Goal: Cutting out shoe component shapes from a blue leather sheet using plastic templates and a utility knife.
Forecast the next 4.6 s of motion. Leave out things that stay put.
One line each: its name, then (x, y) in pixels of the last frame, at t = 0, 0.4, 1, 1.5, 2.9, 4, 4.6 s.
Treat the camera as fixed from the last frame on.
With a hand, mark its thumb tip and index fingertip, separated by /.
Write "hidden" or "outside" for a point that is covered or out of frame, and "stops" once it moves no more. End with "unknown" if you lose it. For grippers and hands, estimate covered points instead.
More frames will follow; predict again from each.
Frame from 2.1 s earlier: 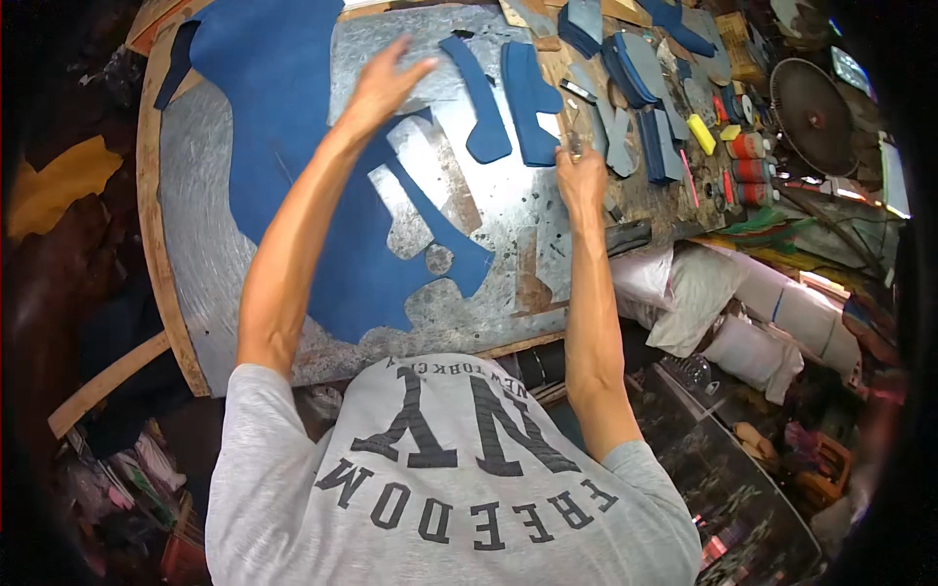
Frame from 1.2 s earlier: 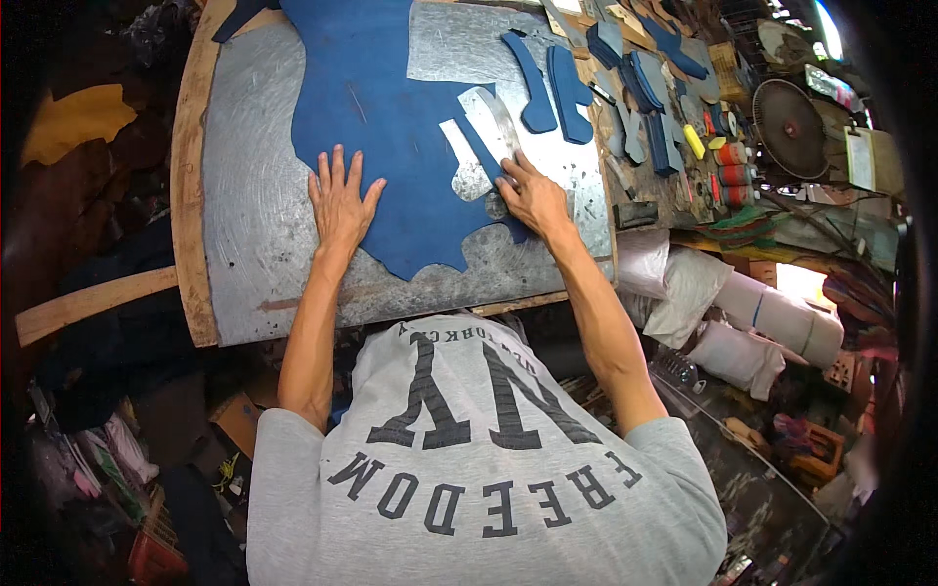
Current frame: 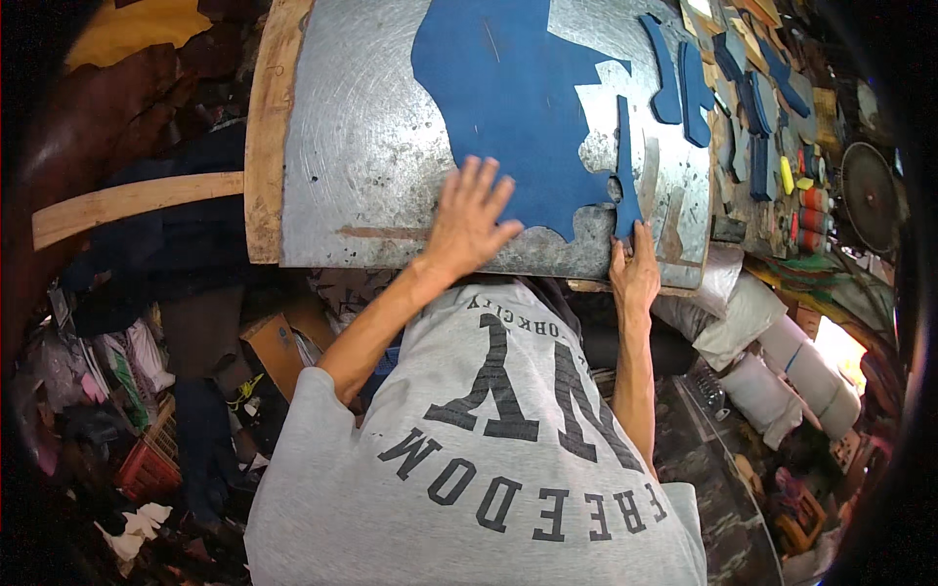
large blue leather sheet: (510, 100) (510, 100) (505, 105) (506, 95) (507, 111) (492, 64) (492, 64)
curved grey template: (649, 179) (626, 242) (672, 290) (593, 209) (634, 190) (533, 161) (557, 133)
utility knife: hidden hidden (648, 395) (643, 285) (656, 276) (571, 239) (590, 202)
left hand: (521, 230)/(510, 180) (490, 185)/(468, 139) (478, 197)/(448, 164) (479, 185)/(472, 169) (466, 194)/(441, 169) (526, 152)/(519, 154) (546, 150)/(531, 92)
right hand: (616, 242)/(643, 220) (604, 272)/(632, 248) (669, 358)/(670, 352) (631, 273)/(636, 265) (652, 239)/(650, 231) (548, 232)/(547, 216) (571, 199)/(572, 172)

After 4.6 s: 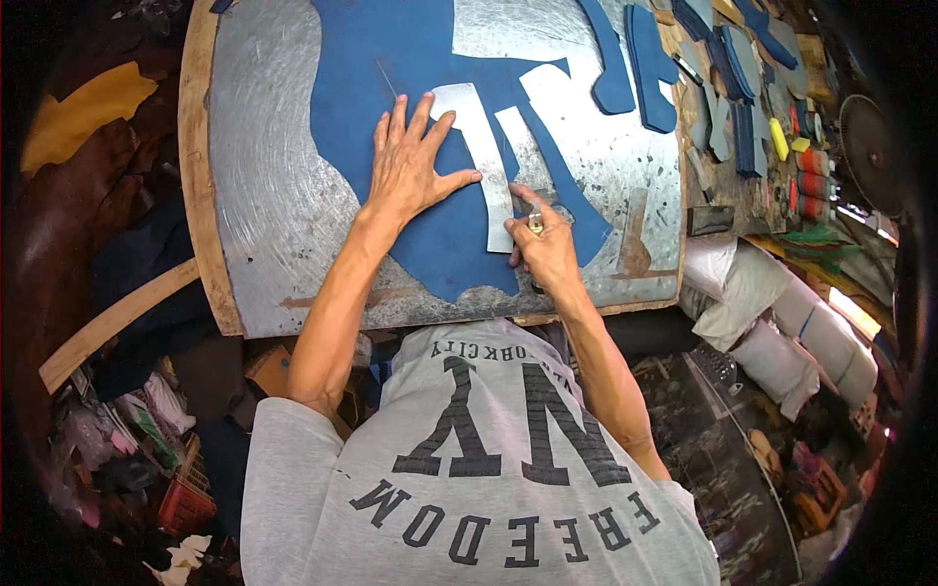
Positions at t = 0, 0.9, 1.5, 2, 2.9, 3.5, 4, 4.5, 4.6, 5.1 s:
utility knife: (535, 224) (534, 223) (534, 227) (531, 242) (562, 270) (452, 112) (455, 121) (449, 122) (452, 125) (459, 140)
right hand: (511, 225)/(512, 192) (512, 227)/(513, 194) (513, 228)/(512, 197) (511, 242)/(513, 214) (558, 283)/(549, 265) (446, 124)/(454, 116) (447, 125)/(464, 109) (444, 123)/(457, 104) (446, 129)/(460, 109) (456, 143)/(465, 123)

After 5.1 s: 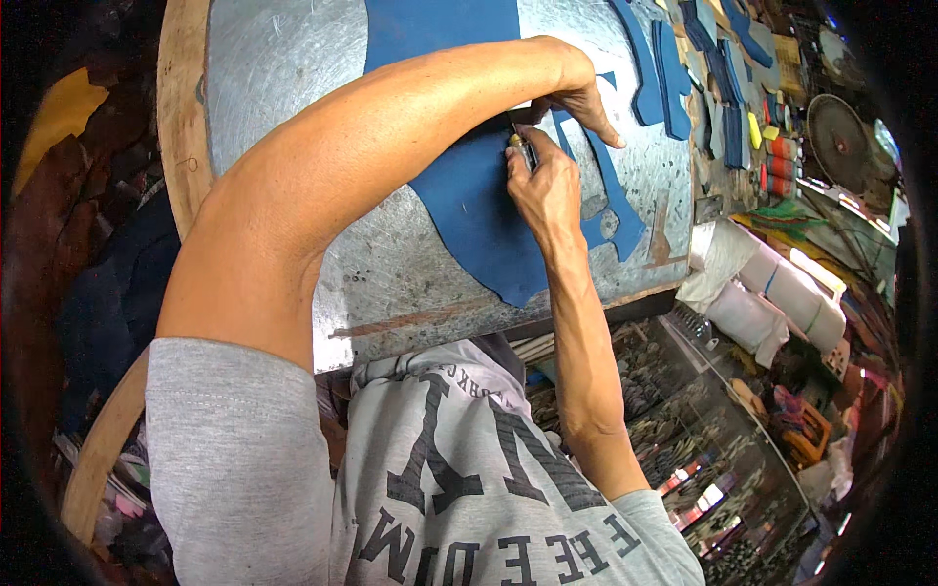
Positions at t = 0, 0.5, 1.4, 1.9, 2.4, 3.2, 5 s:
utility knife: (519, 146) (531, 143) (558, 145) (544, 158) (555, 204) (550, 275) (521, 81)
left hand: (627, 162)/(574, 112) (628, 112)/(548, 80) (614, 106)/(538, 90) (514, 129)/(517, 126) (537, 155)/(530, 131) (539, 177)/(534, 127) (541, 203)/(528, 139)
right hand: (519, 150)/(522, 129) (532, 150)/(529, 129) (566, 153)/(557, 135) (551, 167)/(549, 145) (559, 215)/(560, 195) (547, 281)/(559, 261) (526, 85)/(504, 79)

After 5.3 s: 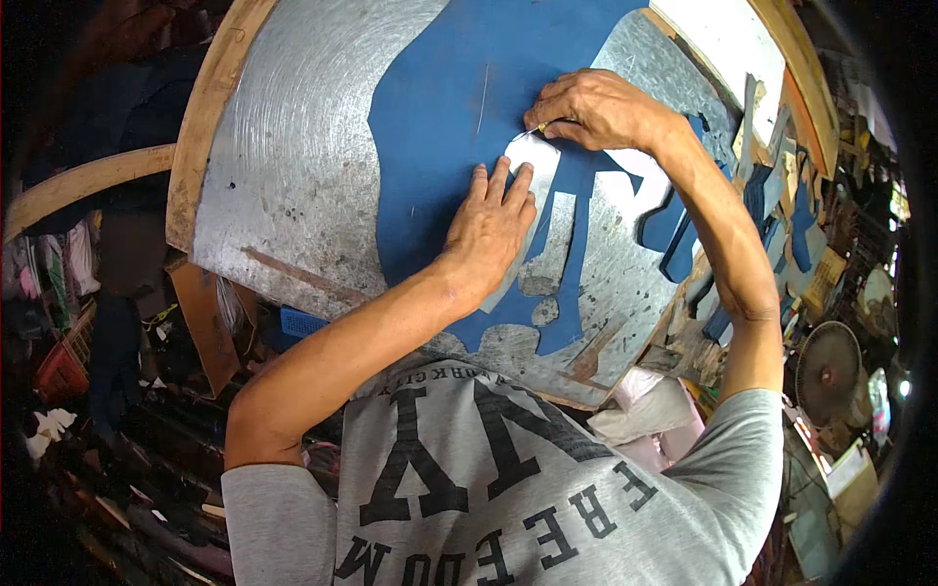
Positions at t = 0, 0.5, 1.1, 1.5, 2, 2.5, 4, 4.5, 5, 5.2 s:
utility knife: (545, 126) (551, 122) (561, 133) (603, 187) (564, 184) (557, 178) (498, 303) (476, 328) (539, 315) (531, 372)
long blue leather offcut: hidden hidden hidden hidden hidden hidden (570, 302) (570, 302) (562, 279) (523, 340)
right hand: (549, 133)/(531, 121) (556, 126)/(539, 113) (566, 137)/(555, 124) (612, 199)/(608, 184) (564, 197)/(575, 178) (557, 186)/(567, 171) (497, 314)/(507, 302) (473, 334)/(487, 324) (527, 316)/(557, 308) (515, 369)/(535, 360)

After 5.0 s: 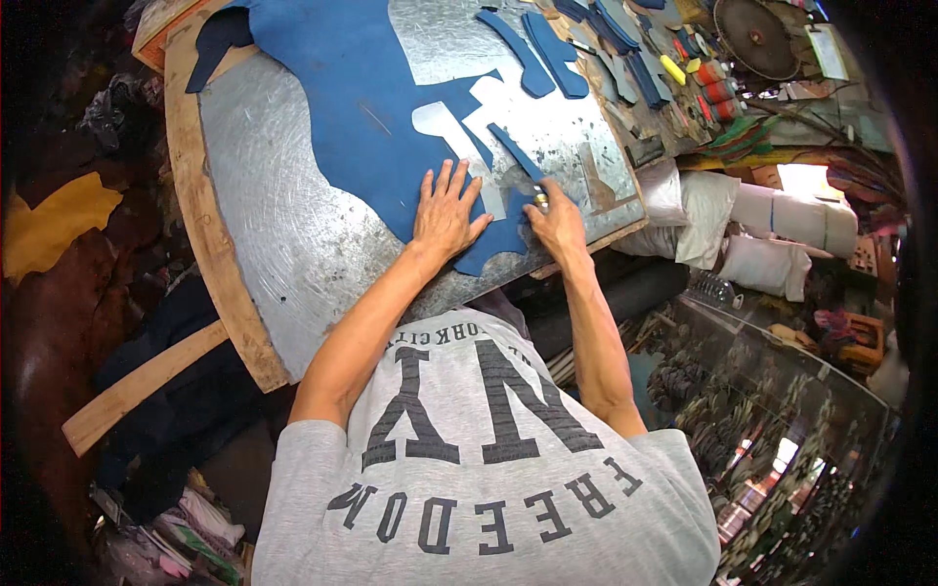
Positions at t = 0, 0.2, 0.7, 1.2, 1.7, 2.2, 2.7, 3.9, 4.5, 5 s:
curved grey template: (463, 144) (463, 144) (463, 144) (463, 144) (463, 144) (463, 144) (463, 144) (487, 131) (572, 115) (563, 44)
utility knife: (539, 198) (573, 230) (784, 225) (653, 257) (491, 133) (524, 63) (689, 140) (538, 163) (603, 154) (615, 99)
long blue leather offcut: (525, 164) (545, 216) (757, 214) hidden hidden hidden hidden hidden hidden hidden
small blue leather scrap: (481, 146) (481, 146) (481, 146) (481, 146) (480, 140) (480, 70) (671, 128) hidden hidden hidden
right hand: (533, 205)/(545, 185) (561, 238)/(567, 222) (765, 216)/(769, 218) (664, 228)/(659, 239) (487, 141)/(492, 133) (511, 66)/(517, 68) (679, 134)/(678, 137) (529, 168)/(533, 164) (594, 146)/(602, 118) (594, 88)/(589, 83)

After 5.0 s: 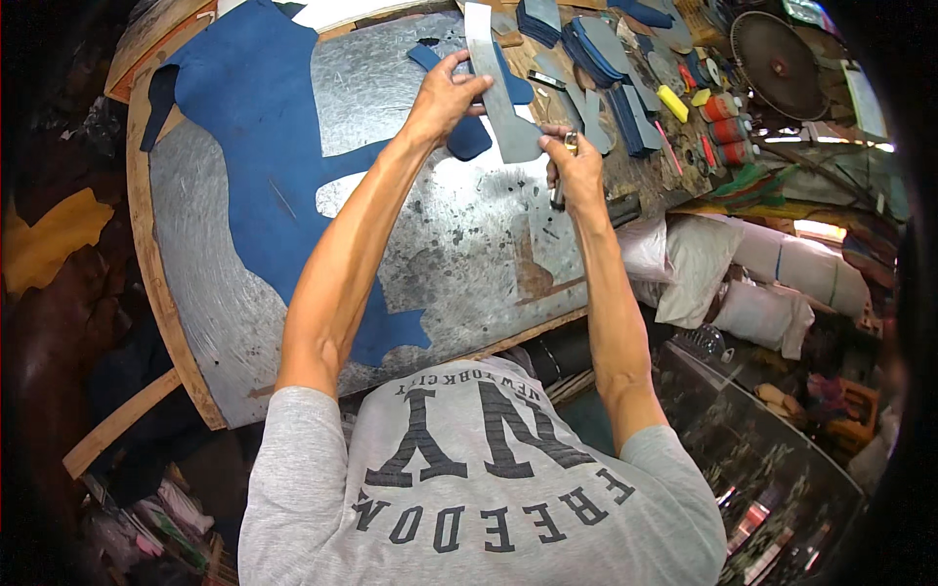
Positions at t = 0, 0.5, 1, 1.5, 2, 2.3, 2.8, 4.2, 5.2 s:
curved grey template: (495, 91) (506, 100) (506, 100) (506, 100) (495, 91) (498, 91) (506, 91) (460, 154) (460, 154)
utility knife: (566, 158) (575, 167) hidden hidden hidden hidden (579, 194) stops
narrow stack of curved blue leather pieces: (460, 117) (460, 117) (460, 117) (452, 89) (452, 98) (443, 121) (442, 125) (412, 168) (426, 191)
thick stack of curved blue leather pieces: (509, 85) (509, 85) (509, 85) (494, 98) (491, 98) (493, 95) (494, 99) (504, 96) (441, 194)
left hand: (499, 80)/(477, 57) (419, 187)/(402, 160) (477, 161)/(454, 118) (480, 153)/(460, 106) (476, 140)/(446, 129) (461, 163)/(441, 160) (462, 167)/(441, 162) (415, 208)/(410, 202) (432, 207)/(446, 171)
right hand: (543, 142)/(542, 134) (562, 169)/(572, 156) (524, 157)/(544, 126) (516, 147)/(532, 114) (505, 144)/(526, 116) (503, 151)/(525, 127) (520, 145)/(534, 114) (511, 135)/(525, 118) (487, 217)/(475, 183)

